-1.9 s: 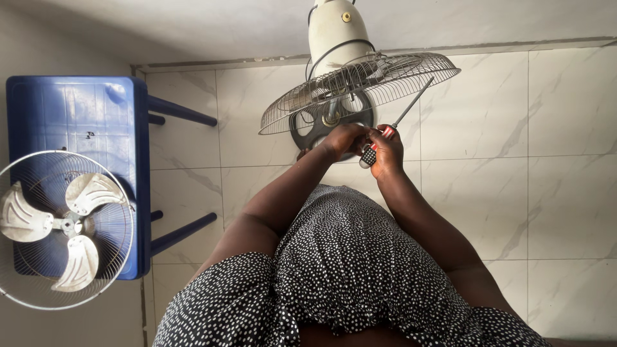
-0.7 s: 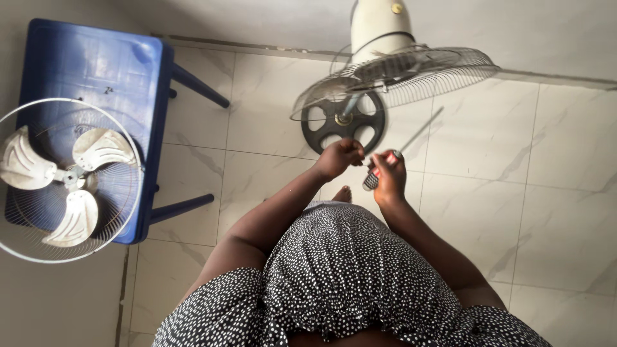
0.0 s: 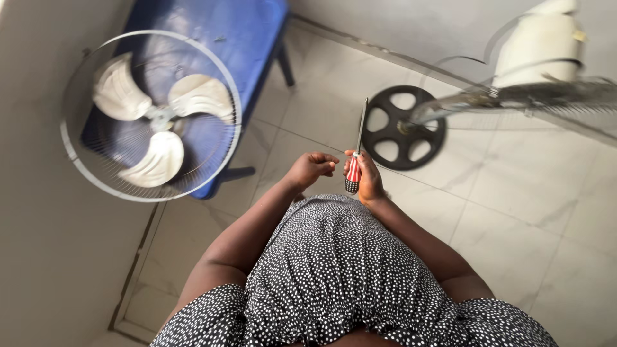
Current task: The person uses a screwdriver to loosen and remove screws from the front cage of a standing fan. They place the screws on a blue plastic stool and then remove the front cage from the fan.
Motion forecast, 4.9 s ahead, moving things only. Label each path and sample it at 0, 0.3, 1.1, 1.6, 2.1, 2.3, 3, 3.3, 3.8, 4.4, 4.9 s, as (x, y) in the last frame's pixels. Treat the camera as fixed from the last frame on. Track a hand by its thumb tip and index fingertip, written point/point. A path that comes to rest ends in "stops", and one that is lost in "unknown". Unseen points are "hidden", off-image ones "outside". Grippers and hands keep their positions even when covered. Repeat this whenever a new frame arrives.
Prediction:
screwdriver with red and white striped handle: (358, 152) (321, 148) (273, 97) (273, 106) (201, 27) stops
small metal screw: (336, 162) (291, 156) (247, 139) hidden hidden hidden hidden hidden hidden hidden hidden
left hand: (333, 164)/(337, 163) (286, 159)/(292, 155) (247, 140)/(249, 137) (250, 119)/(252, 116) (261, 134)/(255, 131) (263, 137)/(257, 133) (258, 128)/(250, 118) (262, 121)/(252, 108) (235, 103)/(219, 84) (245, 110)/(238, 83) (300, 150)/(306, 114)
right hand: (361, 156)/(348, 154) (319, 155)/(307, 148) (257, 108)/(268, 97) (259, 117)/(270, 102) (248, 126)/(243, 122) (249, 128)/(248, 127) (243, 110)/(245, 108) (249, 105)/(248, 98) (238, 96)/(238, 70) (249, 105)/(250, 78) (310, 151)/(330, 131)

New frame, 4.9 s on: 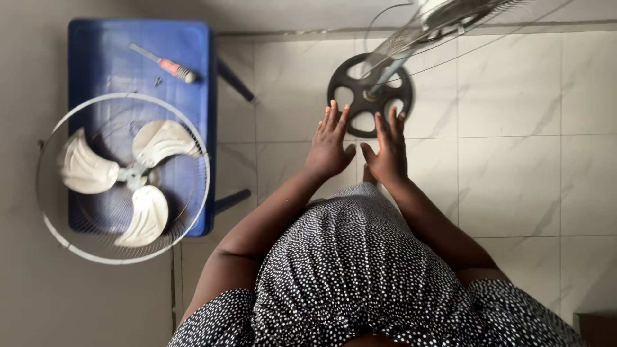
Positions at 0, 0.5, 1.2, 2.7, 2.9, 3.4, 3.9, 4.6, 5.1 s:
wire fan cage with open center ring: (453, 21) (453, 21) (453, 21) (470, 83) (457, 93) (397, 119) (312, 205) (234, 283) (206, 291)
left hand: (353, 149)/(345, 106) (445, 106)/(442, 67) (416, 43)/(407, 8) (394, 73)/(390, 66) (378, 100)/(374, 94) (316, 179)/(319, 175) (252, 302)/(255, 292) outside outside
right hand: (361, 146)/(379, 114) (452, 115)/(487, 82) (540, 1)/outside (536, 94)/(529, 89) (512, 107)/(507, 102) (455, 133)/(446, 130) (392, 177)/(382, 176) (295, 231)/(288, 229) (255, 249)/(251, 244)

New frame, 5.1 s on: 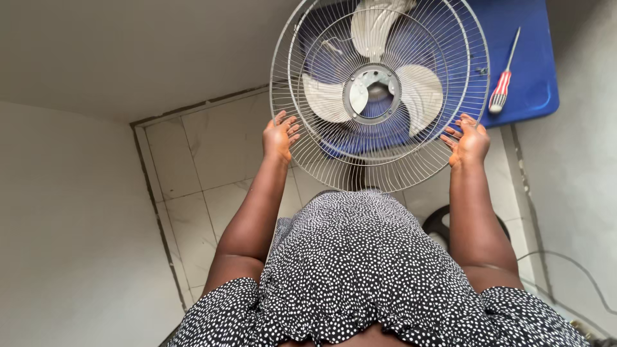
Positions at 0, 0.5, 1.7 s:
left hand: (287, 124)/(284, 113) (291, 104)/(289, 95) (293, 122)/(283, 110)
right hand: (464, 122)/(463, 115) (454, 112)/(455, 106) (448, 120)/(452, 113)

